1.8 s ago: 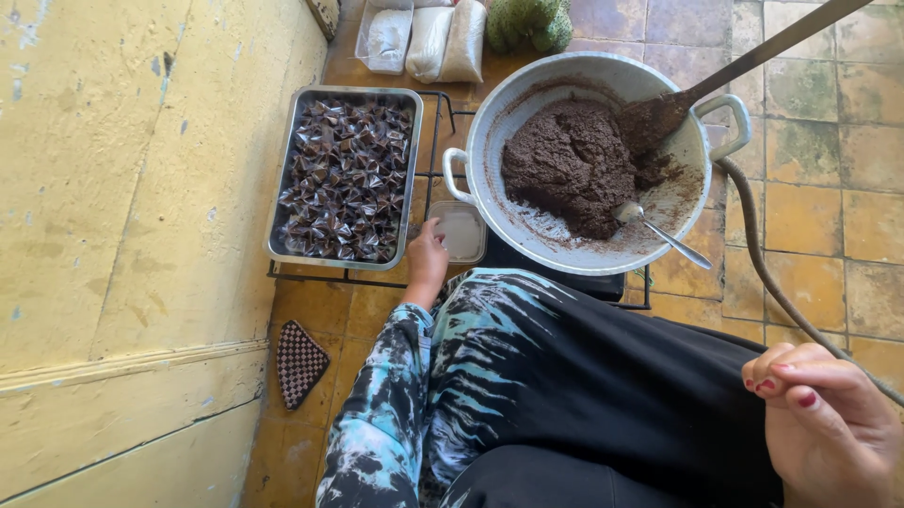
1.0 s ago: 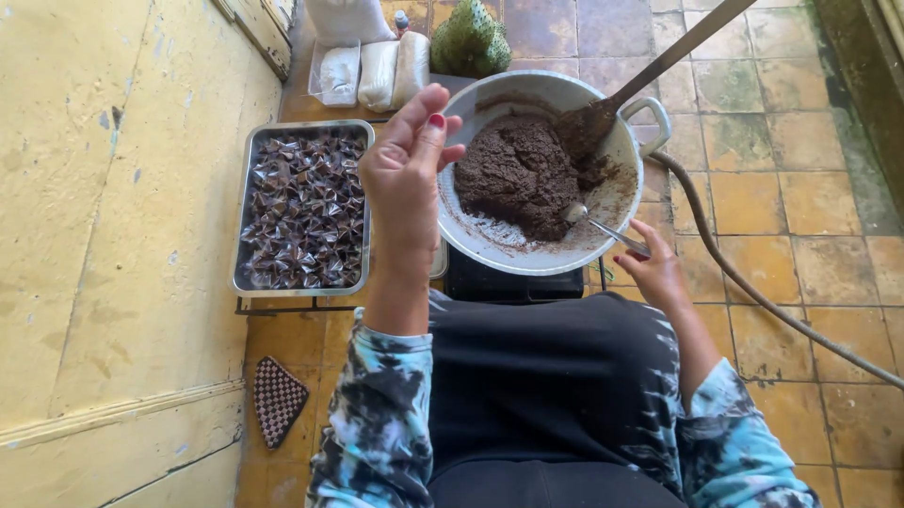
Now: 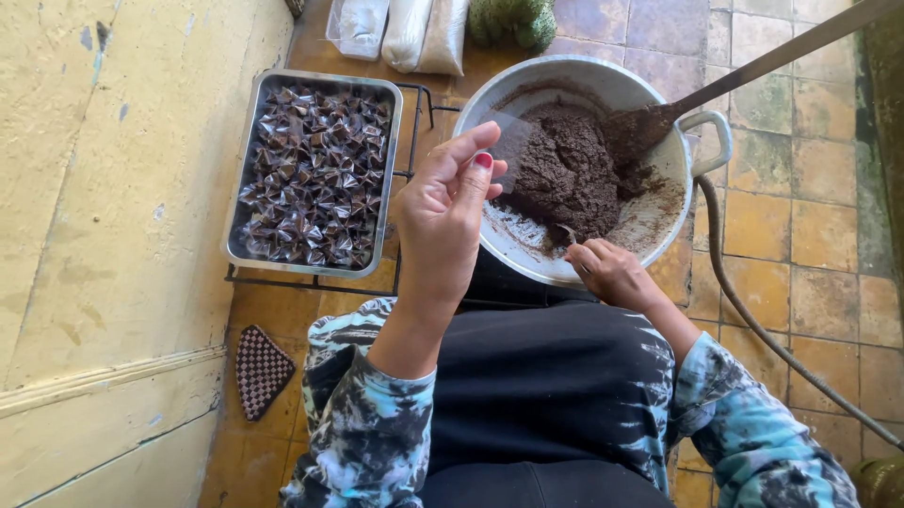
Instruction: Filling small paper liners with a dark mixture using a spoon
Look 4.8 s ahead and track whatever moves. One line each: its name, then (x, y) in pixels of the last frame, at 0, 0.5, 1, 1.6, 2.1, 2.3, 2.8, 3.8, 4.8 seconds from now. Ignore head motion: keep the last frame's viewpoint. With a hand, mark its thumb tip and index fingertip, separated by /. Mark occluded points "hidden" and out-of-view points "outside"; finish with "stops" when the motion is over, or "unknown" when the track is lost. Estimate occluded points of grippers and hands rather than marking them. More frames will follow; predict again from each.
metal spoon: (572, 237) (575, 242) (588, 247) (602, 254) (712, 204) (690, 201) (664, 216) (700, 212) (690, 222)
clear plastic wrapper: (506, 144) (511, 142) (516, 140) (529, 146) (585, 165) (627, 187) (607, 188) stops
left hand: (483, 160)/(492, 132) (495, 158)/(504, 130) (503, 159)/(513, 132) (518, 167)/(525, 137) (571, 193)/(578, 152) (605, 201)/(606, 159) (604, 202)/(600, 159) (598, 203)/(589, 151) (604, 205)/(593, 150)
right hand: (573, 257)/(572, 252) (584, 259)/(578, 252) (603, 248)/(597, 248) (639, 252)/(627, 254) (766, 256)/(752, 232) (719, 267)/(714, 242) (680, 299)/(678, 260) (722, 294)/(725, 256) (713, 292)/(713, 263)

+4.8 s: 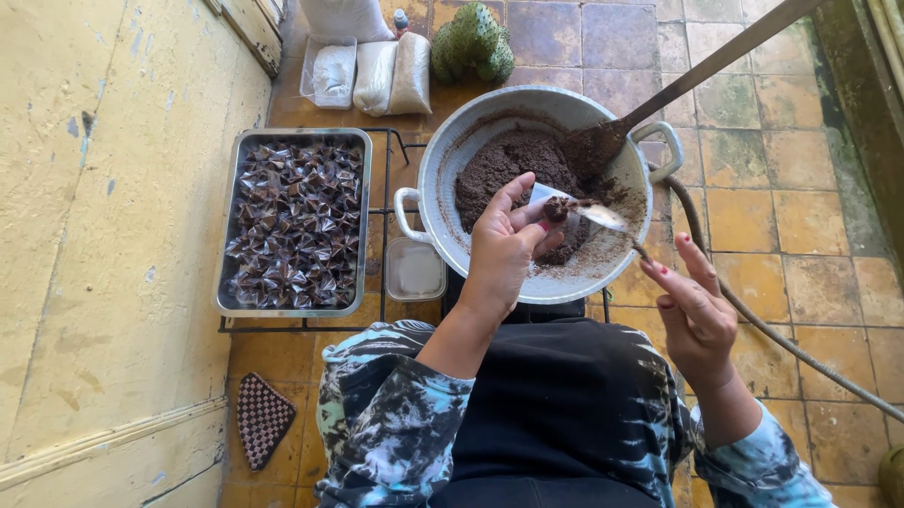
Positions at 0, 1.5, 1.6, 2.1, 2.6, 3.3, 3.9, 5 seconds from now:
metal spoon: (626, 233) hidden hidden hidden hidden hidden hidden (616, 293)
clear plastic wrapper: (554, 210) (553, 221) (552, 225) (558, 239) (567, 233) (582, 241) (609, 276) (602, 266)
left hand: (548, 225)/(532, 175) (531, 217)/(532, 196) (528, 212)/(534, 202) (533, 221)/(545, 217) (571, 255)/(573, 212) (572, 240)/(575, 222) (600, 271)/(598, 259) (597, 270)/(593, 246)
right hand: (660, 296)/(655, 269) (568, 248)/(569, 222) (571, 246)/(570, 222) (583, 250)/(566, 224) (597, 246)/(591, 209) (599, 249)/(604, 243) (632, 255)/(625, 251) (623, 274)/(630, 277)

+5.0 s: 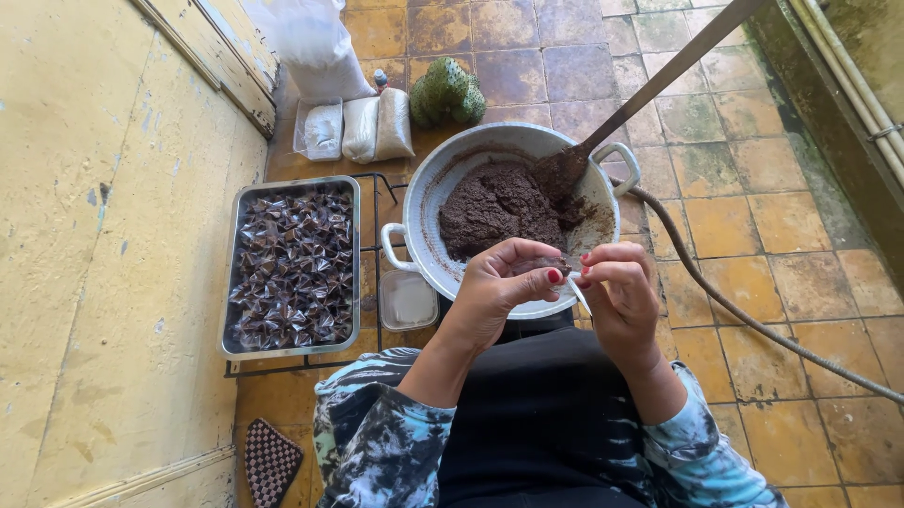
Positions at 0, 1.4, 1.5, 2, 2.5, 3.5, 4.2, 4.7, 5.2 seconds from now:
clear plastic wrapper: (562, 270) (556, 279) (552, 276) (542, 265) (557, 280) (555, 271) (547, 254) (554, 259) (556, 261)
left hand: (558, 273)/(555, 253) (570, 294)/(567, 260) (569, 287)/(565, 255) (524, 244)/(543, 239) (544, 262)/(548, 257) (539, 255)/(543, 251) (531, 248)/(534, 235) (541, 258)/(542, 241) (546, 260)/(545, 240)
right hand: (579, 274)/(586, 276) (583, 274)/(543, 234) (577, 269)/(547, 231) (538, 272)/(557, 257) (577, 260)/(568, 265) (583, 258)/(571, 246) (561, 263)/(556, 242) (570, 262)/(566, 246) (572, 261)/(566, 245)

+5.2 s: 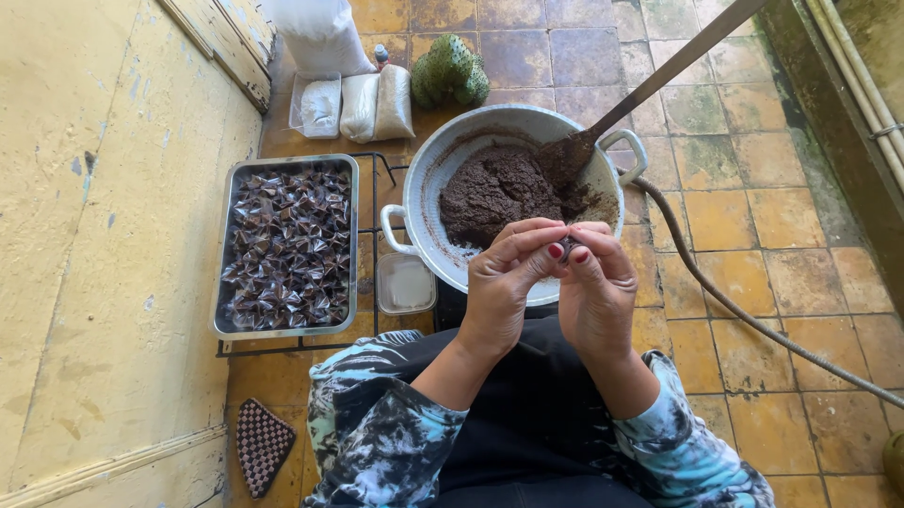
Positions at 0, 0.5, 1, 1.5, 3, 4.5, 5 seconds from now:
left hand: (558, 247)/(558, 227) (554, 244)/(558, 231) (557, 245)/(556, 228) (557, 249)/(556, 230) (563, 256)/(563, 238) (564, 260)/(559, 242) (565, 263)/(563, 246)
right hand: (583, 249)/(577, 232) (597, 251)/(583, 229) (588, 243)/(577, 236) (583, 246)/(575, 236) (580, 259)/(580, 246) (582, 258)/(579, 252) (580, 259)/(578, 254)

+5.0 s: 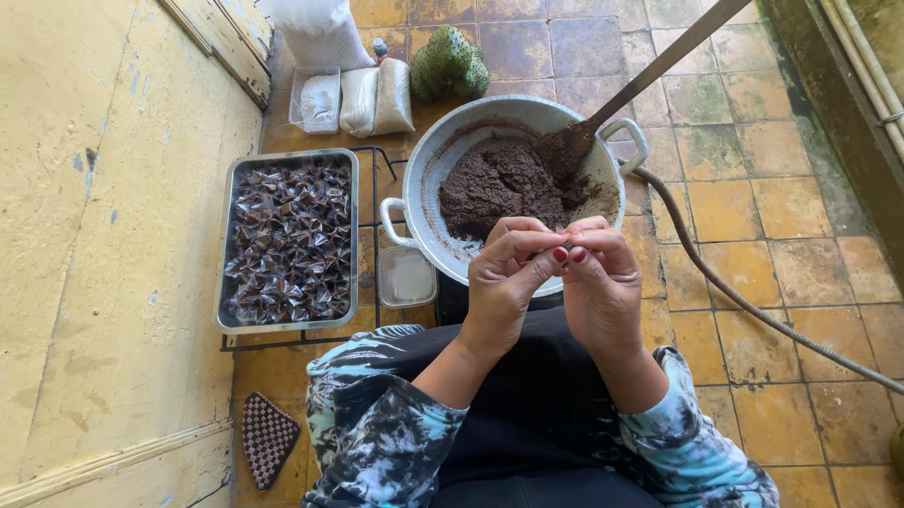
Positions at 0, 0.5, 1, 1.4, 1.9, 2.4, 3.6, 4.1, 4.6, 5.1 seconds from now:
metal spoon: hidden (576, 263) (576, 263) (576, 263) (576, 263) (576, 263) (576, 263) (551, 249) (541, 259) (552, 261)
clear plastic wrapper: (566, 250) (595, 245) (487, 240) (317, 217) hidden hidden hidden hidden hidden hidden
clear plastic wrapper: hidden hidden hidden hidden hidden hidden (467, 201) (476, 174) (450, 170) (456, 171)
left hand: (561, 251)/(560, 234) (588, 252)/(582, 236) (474, 248)/(472, 227) (314, 218)/(308, 212) (398, 263)/(404, 251) (406, 275)/(411, 261) (446, 216)/(456, 200) (461, 193)/(470, 176) (447, 192)/(455, 172) (450, 194)/(458, 174)
right hand: (578, 247)/(575, 242) (609, 248)/(611, 243) (599, 277)/(590, 251) (618, 329)/(590, 316) (692, 352)/(665, 343) (682, 356)/(652, 340) (585, 319)/(585, 271) (560, 272)/(556, 261) (547, 278)/(545, 271) (572, 268)/(565, 264)

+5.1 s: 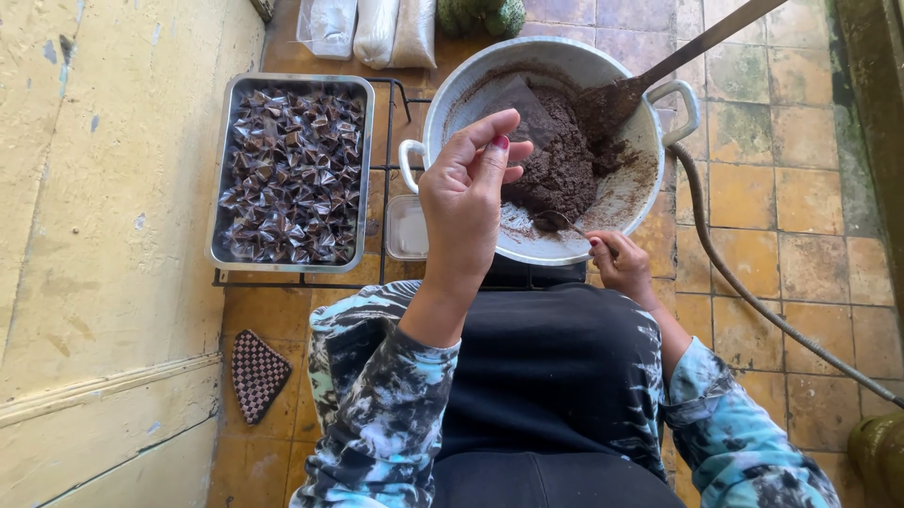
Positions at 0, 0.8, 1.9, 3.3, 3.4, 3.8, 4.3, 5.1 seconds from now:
metal spoon: (573, 229) (608, 207) (609, 189) (625, 197) (619, 200) (631, 190) (633, 190) (600, 223)
clear plastic wrapper: (511, 113) (517, 130) (568, 170) (568, 173) (569, 172) (581, 166) (581, 167) (573, 170)
left hand: (500, 141)/(512, 117) (509, 155)/(515, 125) (567, 186)/(555, 146) (559, 191)/(553, 144) (560, 191)/(554, 144) (563, 189)/(554, 145) (563, 188)/(557, 141) (548, 171)/(542, 147)
right hand: (595, 239)/(588, 233) (649, 212)/(632, 208) (632, 228)/(627, 207) (648, 226)/(648, 204) (646, 224)/(645, 204) (654, 225)/(653, 204) (655, 224)/(657, 202) (618, 218)/(614, 209)

